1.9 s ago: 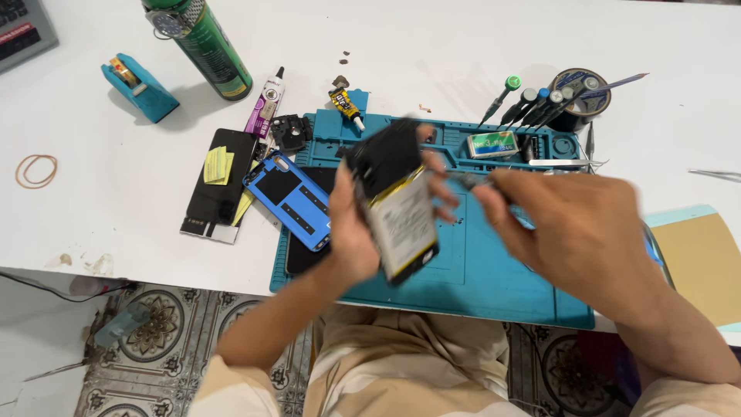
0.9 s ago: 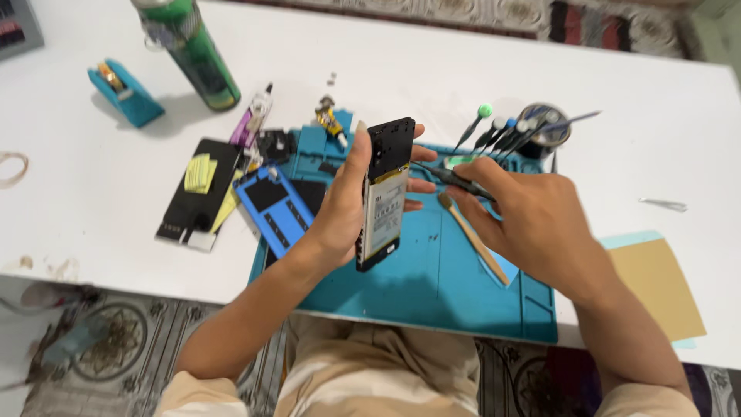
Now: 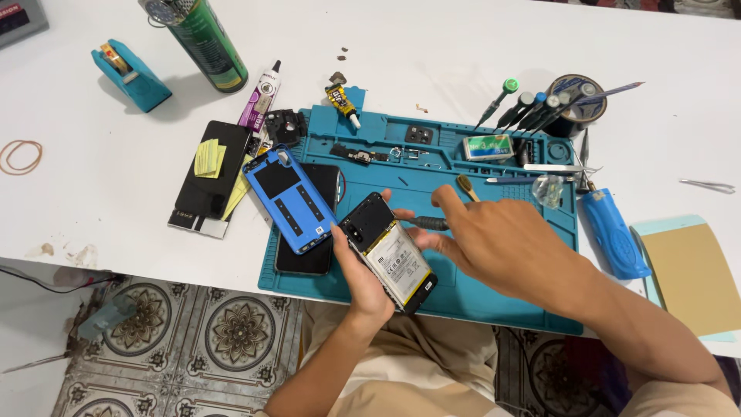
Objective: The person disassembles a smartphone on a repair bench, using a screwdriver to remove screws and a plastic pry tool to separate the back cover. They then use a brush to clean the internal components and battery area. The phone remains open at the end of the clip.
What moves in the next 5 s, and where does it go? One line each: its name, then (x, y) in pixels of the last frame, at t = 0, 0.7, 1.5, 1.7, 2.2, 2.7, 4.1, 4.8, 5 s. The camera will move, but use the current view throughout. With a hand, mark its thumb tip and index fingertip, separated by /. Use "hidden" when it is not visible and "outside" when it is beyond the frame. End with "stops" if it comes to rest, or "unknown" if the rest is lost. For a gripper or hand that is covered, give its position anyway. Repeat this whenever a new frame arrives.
opened smartphone with white battery: (389, 254) (388, 252) (399, 255) (400, 256) (405, 253) (402, 255) stops
dark gray precision screwdriver: (430, 222) (428, 221) (449, 216) (448, 216) (455, 217) (439, 209) (440, 206) (443, 204) (459, 210)
small black speaker module: (420, 294) (419, 293) (429, 298) (430, 298) (434, 298) (424, 301) (423, 309) stops
black motherboard cover: (367, 221) (367, 220) (381, 223) (382, 223) stops
left hand: (329, 227)/(387, 193) (330, 226)/(388, 194) (342, 227)/(402, 198) (345, 225)/(406, 198) (350, 220)/(410, 200) stops
right hand: (433, 247)/(446, 205) (445, 230)/(438, 199) (452, 233)/(482, 229) (451, 233)/(483, 231) (457, 234)/(490, 231) (438, 226)/(465, 214) (438, 228)/(450, 177) (450, 225)/(458, 194) (461, 224)/(482, 211)

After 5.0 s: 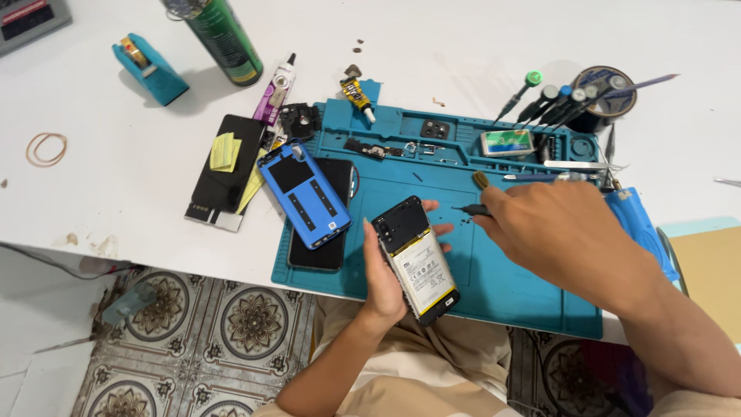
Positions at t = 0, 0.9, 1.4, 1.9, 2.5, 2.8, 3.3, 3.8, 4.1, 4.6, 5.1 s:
opened smartphone with white battery: (417, 259) (423, 257) (423, 257) (424, 257) (426, 258) (427, 258) (425, 257) (425, 257) (424, 256) (402, 252) (384, 250)
dark gray precision screwdriver: (476, 210) (462, 235) (455, 235) (456, 236) (457, 238) (482, 218) (471, 218) (488, 216) (496, 208) (524, 211) (502, 239)
small black speaker module: (440, 308) (446, 306) (446, 305) (448, 307) (449, 307) (450, 306) (450, 306) (449, 306) (448, 304) (444, 293) (435, 273)
black motherboard cover: (401, 224) (408, 221) (408, 222) (407, 220) (411, 221) (410, 221) (410, 221) (410, 220) (409, 223) (375, 224) (348, 233)
left hand: (361, 222)/(426, 202) (368, 217)/(433, 200) (368, 219)/(434, 201) (372, 220)/(433, 200) (373, 219)/(435, 201) (372, 217)/(436, 199) (373, 217)/(437, 199) (372, 216)/(436, 200) (369, 219)/(435, 200) (334, 231)/(397, 195) (311, 247)/(357, 198)
right hand: (478, 224)/(501, 211) (469, 245)/(491, 233) (461, 253)/(483, 239) (463, 263)/(453, 218) (492, 247)/(467, 201) (486, 235)/(503, 221) (482, 229)/(497, 223) (491, 237)/(512, 219) (503, 231)/(513, 207) (516, 220)/(536, 206) (493, 256)/(514, 239)

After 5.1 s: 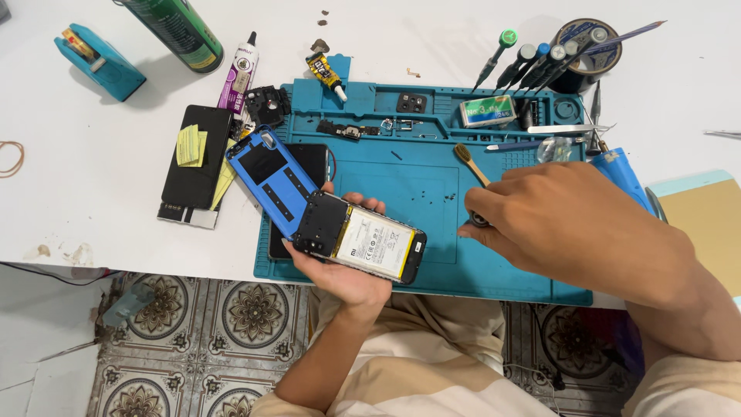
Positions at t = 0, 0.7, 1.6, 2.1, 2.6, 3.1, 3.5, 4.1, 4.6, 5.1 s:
dark gray precision screwdriver: (477, 218) (503, 148) (476, 143) (475, 142) (473, 140) (471, 139) (476, 138) (484, 136) (491, 134) (491, 134)
dark blue pry tool: (513, 146) hidden hidden hidden hidden hidden hidden hidden (556, 210) (530, 250)
small black speaker module: (415, 257) (412, 260) (414, 265) (416, 267) (417, 268) stops
black motherboard cover: (321, 224) (317, 222) (322, 220) (324, 220) (326, 220) (328, 220) (328, 220) (329, 218) (334, 215) (340, 222)
left hand: (282, 241)/(327, 185) (278, 241)/(333, 188) (282, 238)/(340, 190) (285, 237)/(343, 189) (287, 235)/(346, 190) (289, 235)/(348, 190) (289, 235)/(349, 189) (290, 233)/(351, 189) (297, 228)/(357, 188) (303, 240)/(363, 190)
right hand: (468, 237)/(490, 217) (536, 149)/(527, 133) (513, 152)/(512, 148) (515, 151)/(508, 157) (512, 151)/(506, 155) (520, 150)/(512, 157) (502, 159)/(498, 169) (500, 151)/(501, 160) (571, 233)/(594, 237) (514, 241)/(520, 248)

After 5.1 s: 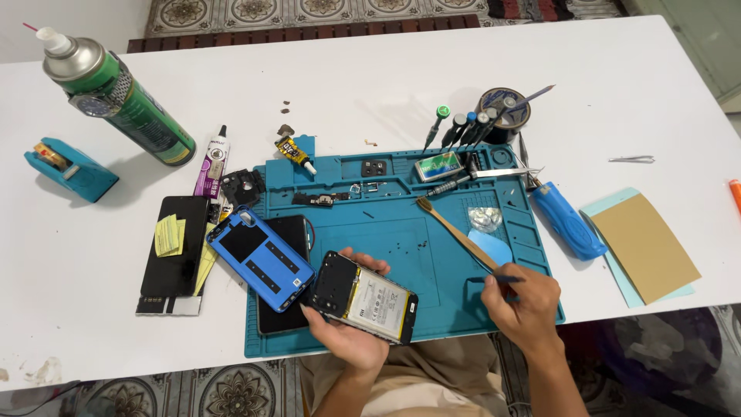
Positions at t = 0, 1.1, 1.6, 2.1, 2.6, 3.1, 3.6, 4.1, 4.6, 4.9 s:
opened smartphone with white battery: (364, 298) (346, 301) (351, 293) (363, 290) (368, 290) (363, 290) (372, 298) (383, 302) (357, 296) (361, 294)
dark blue pry tool: (500, 279) (446, 308) (450, 308) (441, 311) (420, 284) (459, 313) (453, 294) (474, 319) hidden hidden
small black speaker module: (410, 319) (383, 253) (399, 257) (407, 248) (406, 246) (401, 246) (419, 258) (434, 269) (505, 231) (505, 236)
black motherboard cover: (332, 284) (322, 333) (315, 318) (333, 319) (346, 318) (341, 318) (342, 324) (349, 325) (321, 321) (323, 316)
left hand: (301, 306)/(348, 251) (360, 293)/(323, 276) (346, 290)/(327, 265) (390, 284)/(357, 249) (396, 277)/(364, 247) (390, 277)/(360, 249) (399, 291)/(376, 260) (410, 300)/(391, 266) (368, 289)/(352, 257) (374, 291)/(359, 256)
right hand: (486, 274)/(492, 280) (427, 292)/(420, 278) (433, 295)/(429, 279) (427, 295)/(426, 276) (423, 295)/(417, 272) (445, 294)/(439, 274) (421, 276)/(431, 261) (440, 286)/(448, 278) (515, 244)/(522, 235) (511, 250)/(519, 240)

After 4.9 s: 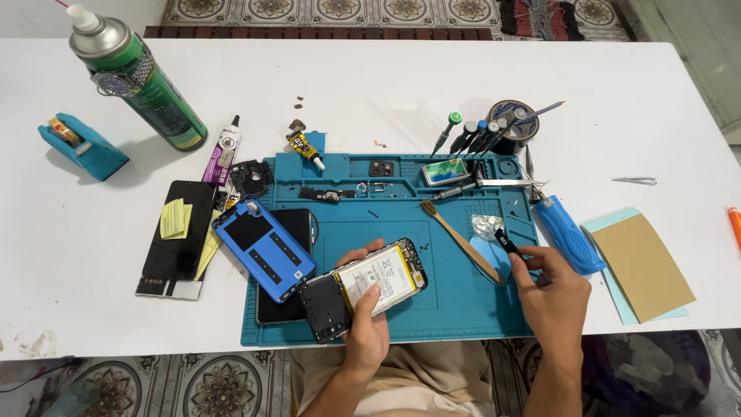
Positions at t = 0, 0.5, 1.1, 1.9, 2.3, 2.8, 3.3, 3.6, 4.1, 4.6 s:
opened smartphone with white battery: (364, 288) (363, 288) (377, 304) (391, 314) (395, 313) (394, 313) (400, 315) stops
dark blue pry tool: hidden hidden (530, 276) (471, 305) (475, 302) (477, 299) (488, 302) (491, 289) (489, 280) (481, 274)
black motherboard cover: (325, 307) (323, 304) (344, 277) (371, 271) (377, 270) (377, 271) (387, 275) stops
left hand: (377, 286)/(364, 251) (371, 287)/(362, 250) (294, 307)/(367, 242) (315, 275)/(398, 247) (322, 272)/(406, 246) (323, 273)/(405, 247) (344, 267)/(416, 251) (345, 267)/(418, 252) (345, 267)/(419, 252) (352, 269)/(416, 257)
right hand: (513, 258)/(522, 248) (520, 261)/(535, 247) (513, 267)/(480, 262) (444, 301)/(447, 285) (452, 296)/(452, 283) (455, 294)/(453, 282) (465, 296)/(462, 284) (467, 286)/(463, 275) (473, 280)/(464, 273) (471, 271)/(459, 269)

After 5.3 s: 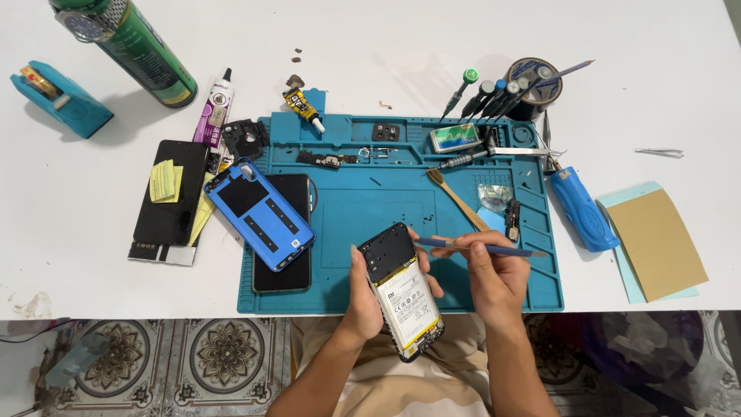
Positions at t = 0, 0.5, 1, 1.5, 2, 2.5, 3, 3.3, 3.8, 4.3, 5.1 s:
opened smartphone with white battery: (401, 292) (398, 290) (401, 290) (372, 273) (368, 247) (374, 247) (393, 248) (400, 251) (397, 262) (395, 265) (399, 260)
dark blue pry tool: (484, 248) (481, 242) (485, 250) (548, 250) (568, 248) (534, 260) (455, 265) (460, 256) (442, 259) (443, 260) (452, 260)
black motherboard cover: (387, 251) (387, 250) (394, 253) (464, 226) (499, 190) stops
left hand: (346, 247)/(414, 239) (342, 243)/(415, 239) (347, 246)/(419, 240) (298, 254)/(363, 220) (292, 259)/(329, 203) (297, 257)/(314, 203) (322, 249)/(341, 195) (375, 267)/(356, 201) (378, 289)/(345, 228) (377, 307)/(349, 250) (391, 295)/(367, 257)
right hand: (475, 245)/(459, 242) (483, 238)/(465, 238) (454, 253)/(465, 248) (496, 238)/(521, 238) (556, 224)/(564, 228) (526, 253)/(508, 253) (426, 308)/(442, 240) (440, 300)/(450, 239) (436, 304)/(435, 243) (434, 305)/(434, 244) (436, 295)/(444, 243)

